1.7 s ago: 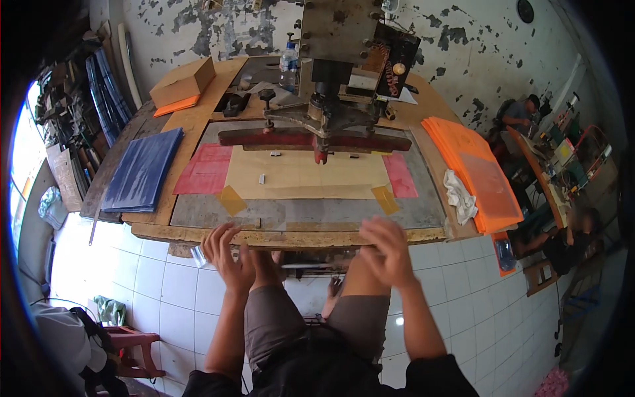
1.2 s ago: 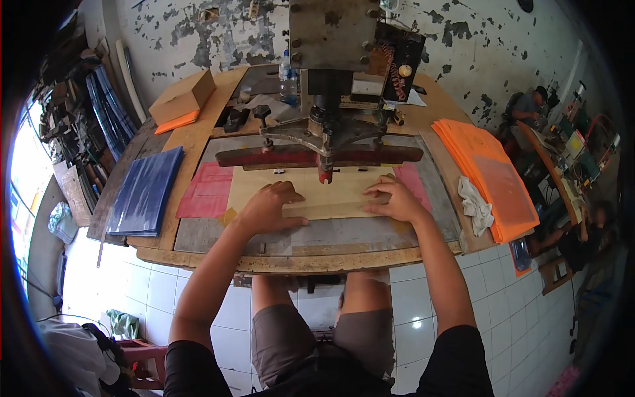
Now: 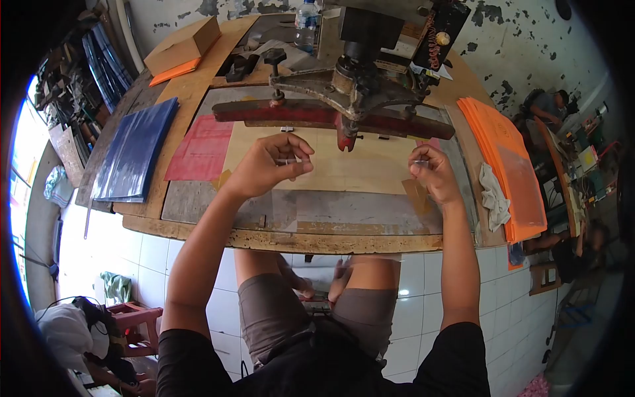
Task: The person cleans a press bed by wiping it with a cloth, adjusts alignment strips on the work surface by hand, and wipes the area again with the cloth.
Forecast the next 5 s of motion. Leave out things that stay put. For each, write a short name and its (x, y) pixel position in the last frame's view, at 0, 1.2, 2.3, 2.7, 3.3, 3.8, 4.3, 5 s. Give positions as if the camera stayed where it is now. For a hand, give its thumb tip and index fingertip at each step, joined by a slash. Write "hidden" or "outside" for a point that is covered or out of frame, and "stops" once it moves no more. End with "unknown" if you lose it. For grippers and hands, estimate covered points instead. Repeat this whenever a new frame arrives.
white cloth: (494, 198) (494, 198) (494, 198) (487, 180) (351, 195) (350, 199) (347, 200) (375, 183)
clear plastic sheet: (345, 205) (357, 204) (353, 219) (342, 219) (342, 229) (342, 229) (340, 229) (346, 224)
left hand: (309, 168)/(307, 154) (295, 143)/(295, 138) (309, 182)/(313, 171) (315, 197)/(320, 186) (320, 213)/(330, 202) (320, 214)/(329, 202) (317, 213)/(330, 201) (316, 205)/(320, 197)
right hand: (410, 168)/(409, 160) (430, 166)/(426, 155) (405, 162)/(405, 159) (481, 188)/(493, 178) (376, 215)/(359, 193) (366, 217)/(349, 194) (363, 221)/(343, 195) (372, 207)/(365, 181)

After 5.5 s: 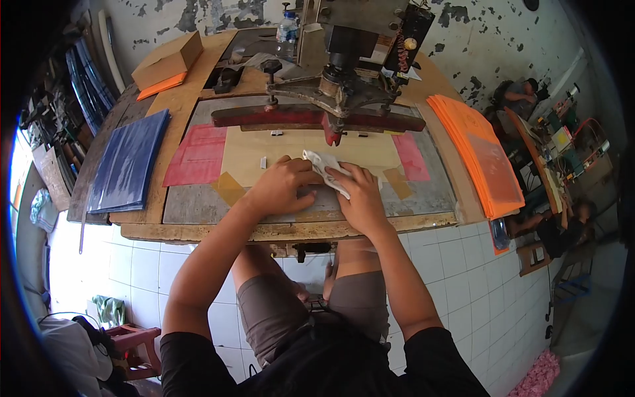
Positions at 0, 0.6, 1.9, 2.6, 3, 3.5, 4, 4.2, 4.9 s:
white cloth: (328, 172) (379, 164) (452, 177) (456, 186) stops
clear plastic sheet: (337, 210) (342, 208) (349, 201) (354, 210) (363, 195) (501, 155) (512, 149) (494, 167) (495, 165)
left hand: (311, 194)/(316, 185) (316, 194)/(317, 187) (314, 187)/(311, 182) (315, 190)/(316, 180) (306, 185)/(306, 179) (253, 249)/(234, 223) (258, 243)/(235, 225) (258, 244)/(235, 226) unknown
right hand: (340, 193)/(328, 170) (389, 180)/(381, 161) (435, 187)/(447, 169) (373, 192)/(380, 174) (390, 204)/(395, 194) (506, 161)/(506, 155) (525, 153)/(529, 150) (507, 160)/(516, 151) (489, 169)/(492, 162)

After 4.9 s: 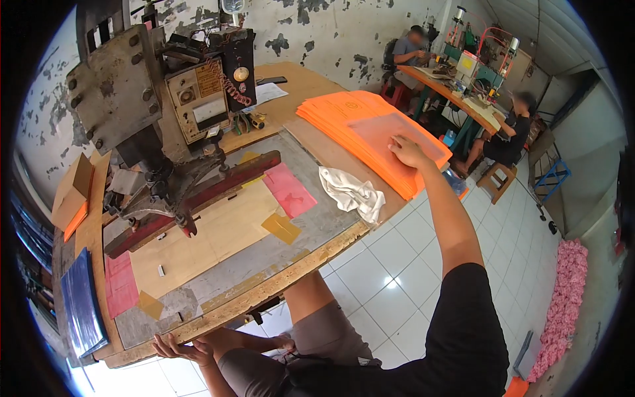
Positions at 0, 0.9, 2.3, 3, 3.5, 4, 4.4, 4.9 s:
right hand: (389, 146)/(392, 136) (380, 146)/(380, 133) (320, 209)/(320, 194) (320, 207)/(323, 195) (321, 206)/(323, 195) (321, 207)/(324, 196) (282, 233)/(280, 221) (243, 370)/(239, 366)

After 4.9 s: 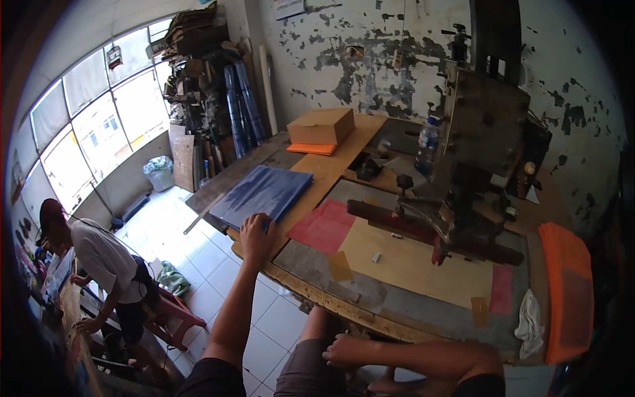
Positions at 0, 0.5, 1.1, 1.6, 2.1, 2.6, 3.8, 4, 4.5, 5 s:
left hand: (271, 223)/(268, 220) (272, 223)/(268, 219) (271, 223)/(268, 220) (267, 220)/(264, 217) (269, 219)/(265, 216) (264, 219)/(264, 217) (255, 230)/(260, 227) (257, 226)/(260, 225) (257, 232)/(260, 226) (260, 231)/(261, 227)
right hand: (331, 364)/(332, 358) (347, 365)/(355, 358) (346, 365)/(353, 356) (359, 369)/(353, 359) (352, 368)/(354, 359) (352, 368)/(355, 359) (348, 362)/(355, 357) stops

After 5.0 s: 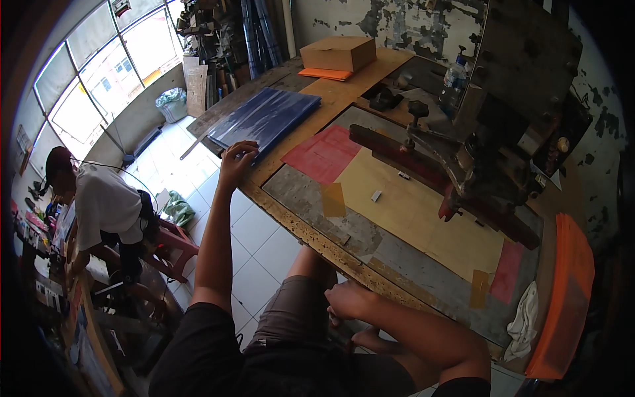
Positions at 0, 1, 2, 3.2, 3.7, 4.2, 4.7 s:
clear plastic sheet: (264, 119) (264, 119) (264, 119) (264, 119) (264, 120) (263, 119) (261, 42)
left hand: (254, 154)/(256, 150) (254, 152)/(253, 149) (254, 147)/(252, 146) (254, 153)/(254, 149) (250, 148)/(252, 146) (241, 134)/(240, 137) (225, 41)/(232, 35)
right hand: (329, 313)/(340, 310) (330, 315)/(340, 307) (339, 318)/(340, 311) (330, 313)/(339, 307) (329, 313)/(336, 306) (301, 298)/(300, 285) (300, 298)/(296, 284)

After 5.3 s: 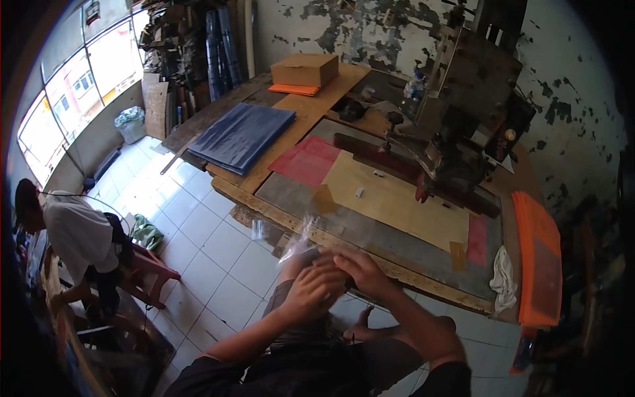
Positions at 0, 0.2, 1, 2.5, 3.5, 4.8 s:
white cloth: (503, 279) (503, 279) (500, 264) (422, 251) (413, 238) (422, 259)
clear plastic sheet: (316, 241) (358, 281) (411, 265) (402, 251) stops
left hand: (341, 293)/(340, 287) (345, 323)/(351, 310) (400, 314)/(410, 285) (393, 281)/(399, 262) stops
right hand: (338, 256)/(322, 253) (380, 298)/(367, 292) (498, 275)/(502, 263) (415, 267)/(421, 252) (414, 248)/(406, 237) (415, 271)/(413, 256)

